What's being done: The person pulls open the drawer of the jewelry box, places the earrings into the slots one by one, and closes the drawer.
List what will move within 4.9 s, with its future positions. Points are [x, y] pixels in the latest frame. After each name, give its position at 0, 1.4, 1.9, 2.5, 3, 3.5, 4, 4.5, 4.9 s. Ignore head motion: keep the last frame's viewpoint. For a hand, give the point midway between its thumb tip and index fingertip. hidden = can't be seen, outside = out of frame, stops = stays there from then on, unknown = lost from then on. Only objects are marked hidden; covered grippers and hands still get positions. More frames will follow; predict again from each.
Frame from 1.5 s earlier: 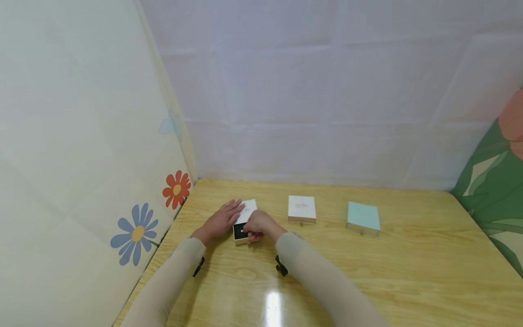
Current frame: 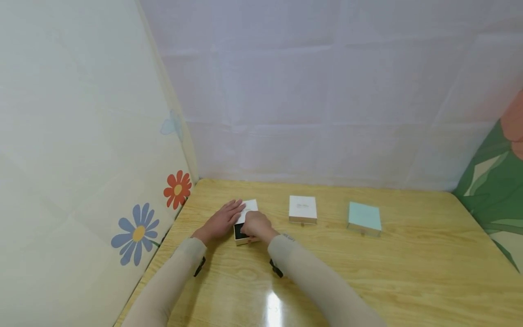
right hand: [249, 234] [246, 235] [250, 233] [248, 234] [250, 227] [248, 231] [251, 242] [252, 250] [253, 250]

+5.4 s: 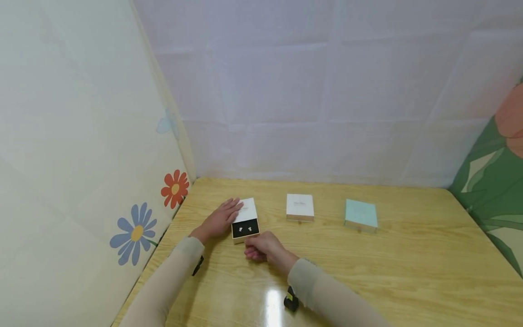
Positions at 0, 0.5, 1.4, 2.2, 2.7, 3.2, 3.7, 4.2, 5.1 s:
right hand: [248, 249] [246, 247] [246, 245] [245, 240] [245, 238] [245, 238] [245, 237] [245, 235] [245, 231]

